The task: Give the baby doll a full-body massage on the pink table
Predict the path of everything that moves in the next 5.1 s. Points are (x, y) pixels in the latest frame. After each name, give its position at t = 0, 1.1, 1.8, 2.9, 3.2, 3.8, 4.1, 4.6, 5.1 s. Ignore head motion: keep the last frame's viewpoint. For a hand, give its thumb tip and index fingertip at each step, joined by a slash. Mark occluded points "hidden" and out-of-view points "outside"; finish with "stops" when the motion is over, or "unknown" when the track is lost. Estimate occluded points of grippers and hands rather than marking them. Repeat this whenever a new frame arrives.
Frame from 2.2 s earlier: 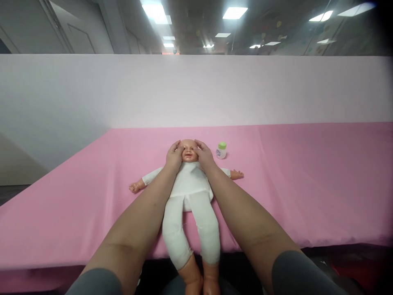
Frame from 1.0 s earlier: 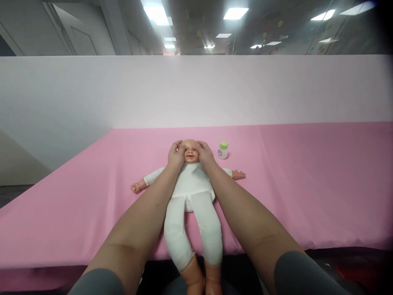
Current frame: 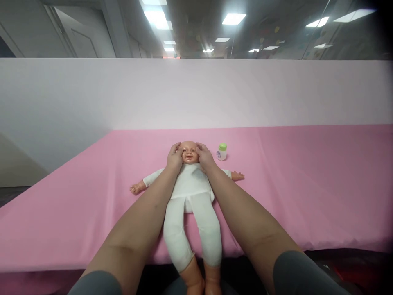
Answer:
left hand: (182, 147)/(181, 143) (182, 148)/(180, 143) (186, 149)/(180, 144) (185, 167)/(180, 150) (190, 161)/(185, 152) (191, 163)/(181, 153) (191, 161)/(182, 153) (185, 160)/(181, 153) (190, 162)/(183, 153)
right hand: (195, 147)/(195, 143) (194, 149)/(195, 143) (190, 149)/(194, 143) (190, 163)/(194, 154) (192, 162)/(194, 153) (192, 162)/(200, 157) (192, 162)/(199, 153) (198, 157)/(197, 151) (192, 163)/(199, 152)

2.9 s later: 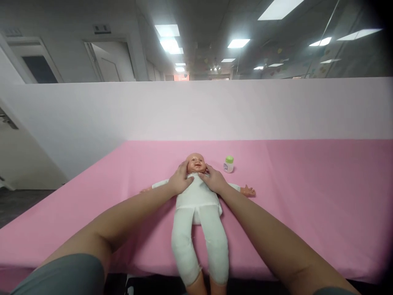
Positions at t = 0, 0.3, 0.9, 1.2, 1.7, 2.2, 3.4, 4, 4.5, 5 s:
left hand: (194, 178)/(190, 161) (199, 172)/(194, 163) (200, 173)/(190, 164) (200, 172)/(191, 164) (194, 171)/(190, 164) (199, 172)/(192, 164) (198, 172)/(190, 165) (197, 170)/(191, 164) (199, 172)/(192, 165) (192, 168)/(191, 164)
right hand: (199, 174)/(203, 165) (201, 173)/(203, 164) (201, 173)/(208, 168) (201, 173)/(208, 165) (206, 169)/(205, 162) (200, 174)/(207, 164) (201, 172)/(207, 164) (204, 171)/(205, 164) (202, 172)/(206, 166) (208, 168)/(206, 164)

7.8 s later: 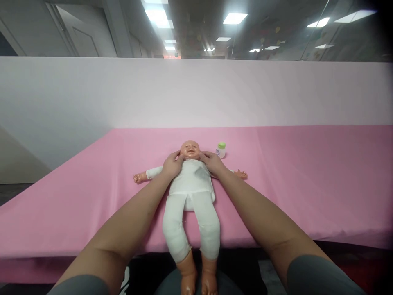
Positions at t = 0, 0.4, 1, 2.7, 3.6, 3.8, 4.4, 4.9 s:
left hand: (182, 154)/(182, 151) (190, 158)/(183, 152) (179, 156)/(181, 152) (213, 132)/(217, 138) (157, 144)/(176, 144) (161, 145)/(182, 146) (158, 145)/(175, 145) (169, 146)/(189, 148)
right hand: (200, 153)/(197, 152) (193, 158)/(197, 153) (202, 154)/(200, 155) (219, 151)/(219, 140) (176, 185)/(172, 164) (171, 197)/(166, 169) (176, 185)/(170, 167) (176, 184)/(176, 158)

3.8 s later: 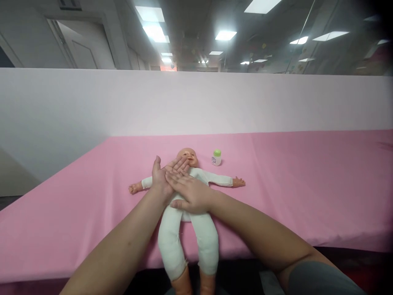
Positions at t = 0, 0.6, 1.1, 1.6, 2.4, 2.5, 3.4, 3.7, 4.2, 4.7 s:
left hand: (158, 155)/(179, 154) (154, 155)/(172, 154) (165, 155)/(186, 156) (164, 156)/(184, 156) (166, 156)/(188, 157) (159, 155)/(181, 155) (154, 155)/(172, 154) (162, 156)/(180, 155) (190, 169)/(189, 169) (192, 169)/(188, 168)
right hand: (168, 207)/(163, 179) (173, 195)/(167, 176) (173, 193)/(173, 167) (170, 199)/(166, 173) (172, 196)/(170, 169) (173, 192)/(172, 168) (173, 194)/(171, 172) (171, 197)/(167, 173) (189, 169)/(185, 168) (188, 169)/(186, 175)

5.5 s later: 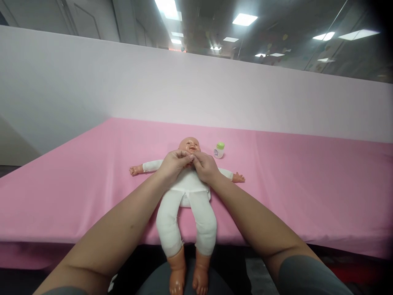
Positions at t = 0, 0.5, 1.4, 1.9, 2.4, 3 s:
baby doll in white outfit: (187, 185) (187, 185) (187, 185) (189, 179) (188, 173) (188, 173)
left hand: (195, 156)/(192, 158) (194, 155)/(190, 157) (182, 156)/(174, 164) (182, 161)/(174, 163) unknown
right hand: (192, 157)/(192, 164) (191, 157)/(189, 162) (198, 155)/(200, 161) (196, 161)/(201, 160) (223, 153)/(227, 158) (231, 152)/(231, 158)

